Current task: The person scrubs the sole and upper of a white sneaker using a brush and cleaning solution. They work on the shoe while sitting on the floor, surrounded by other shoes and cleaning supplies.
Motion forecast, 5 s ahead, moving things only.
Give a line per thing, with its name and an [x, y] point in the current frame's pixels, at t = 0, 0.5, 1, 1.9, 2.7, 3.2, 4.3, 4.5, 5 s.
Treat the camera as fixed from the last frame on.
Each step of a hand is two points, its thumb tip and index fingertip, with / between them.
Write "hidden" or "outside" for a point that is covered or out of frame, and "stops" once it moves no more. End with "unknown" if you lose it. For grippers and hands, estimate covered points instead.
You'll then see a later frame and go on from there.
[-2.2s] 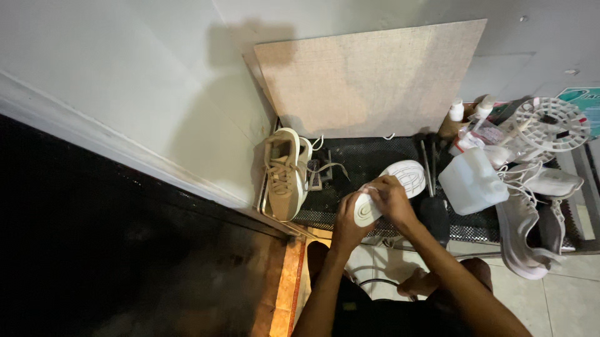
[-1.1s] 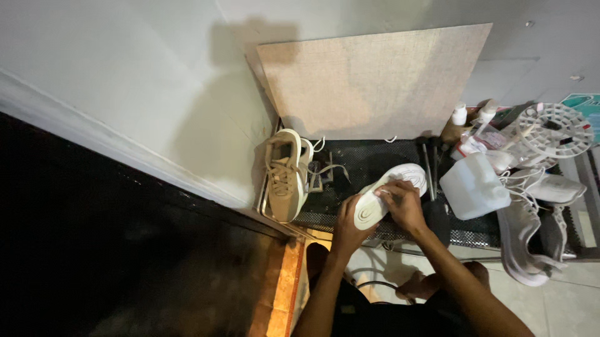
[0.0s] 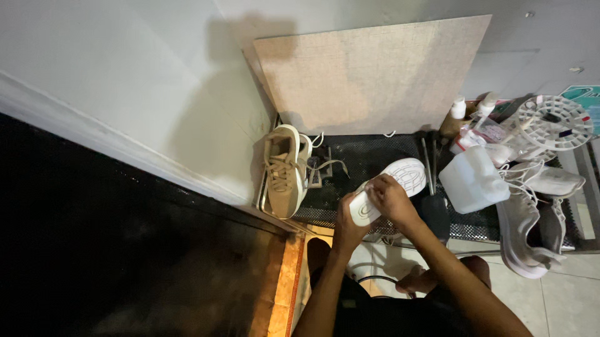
right hand: [369, 191]/[367, 186] [368, 196]/[365, 191] [365, 201]/[360, 198] [372, 188]/[370, 186] [375, 189]/[374, 185] [373, 186]/[372, 184] [367, 189]/[365, 188] stops

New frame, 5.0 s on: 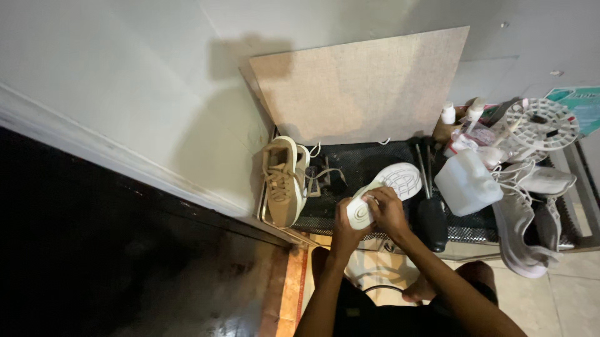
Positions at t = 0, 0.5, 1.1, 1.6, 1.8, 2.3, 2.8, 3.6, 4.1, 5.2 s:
white sneaker: [383, 194] [383, 194] [379, 194] [380, 194] [379, 194] [380, 195] [380, 182] [371, 180] [376, 175] [390, 181]
small white cleaning pad: [365, 198] [357, 199] [369, 194] [365, 189] [375, 192] [391, 192] [381, 192] [393, 184] [397, 186] [390, 199]
left hand: [371, 223]/[354, 202] [372, 224]/[354, 203] [375, 226]/[348, 200] [372, 226]/[349, 199] [375, 226]/[350, 201] [376, 226]/[349, 203] [384, 219]/[352, 205] [374, 208]/[357, 190] [364, 199]/[359, 184] [382, 217]/[371, 178]
right hand: [364, 197]/[364, 196] [356, 198]/[355, 196] [367, 194]/[366, 193] [365, 188]/[364, 188] [374, 193]/[373, 192] [389, 191]/[390, 190] [378, 190]/[378, 190] [392, 181]/[390, 182] [397, 185]/[395, 184] [388, 200]/[390, 196]

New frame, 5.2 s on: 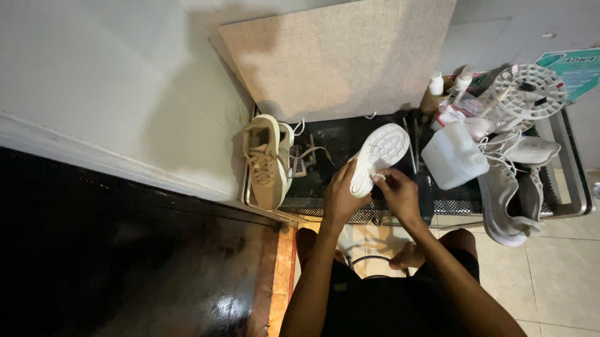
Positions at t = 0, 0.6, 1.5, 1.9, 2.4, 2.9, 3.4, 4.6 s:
white sneaker: [376, 159] [365, 153] [354, 170] [355, 174] stops
small white cleaning pad: [377, 177] [374, 174] [370, 160] [371, 163] stops
left hand: [369, 197]/[357, 157] [370, 181]/[349, 165] [350, 181]/[339, 186] [375, 200]/[354, 156] [366, 196]/[363, 161] stops
right hand: [374, 178]/[377, 174] [372, 174]/[371, 170] [374, 168]/[369, 158] [374, 167]/[369, 160] [375, 168]/[372, 165] stops

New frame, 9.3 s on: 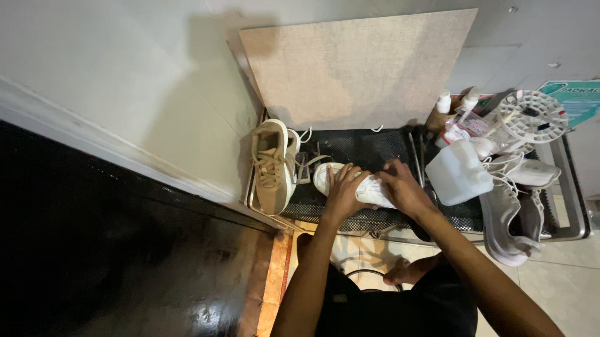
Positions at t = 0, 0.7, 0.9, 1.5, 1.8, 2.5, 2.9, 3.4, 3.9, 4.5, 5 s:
small white cleaning pad: [377, 179] [377, 179] [375, 180] [378, 179] [379, 179] [374, 181] [382, 178] [385, 177] [390, 176] [382, 181] [382, 177]

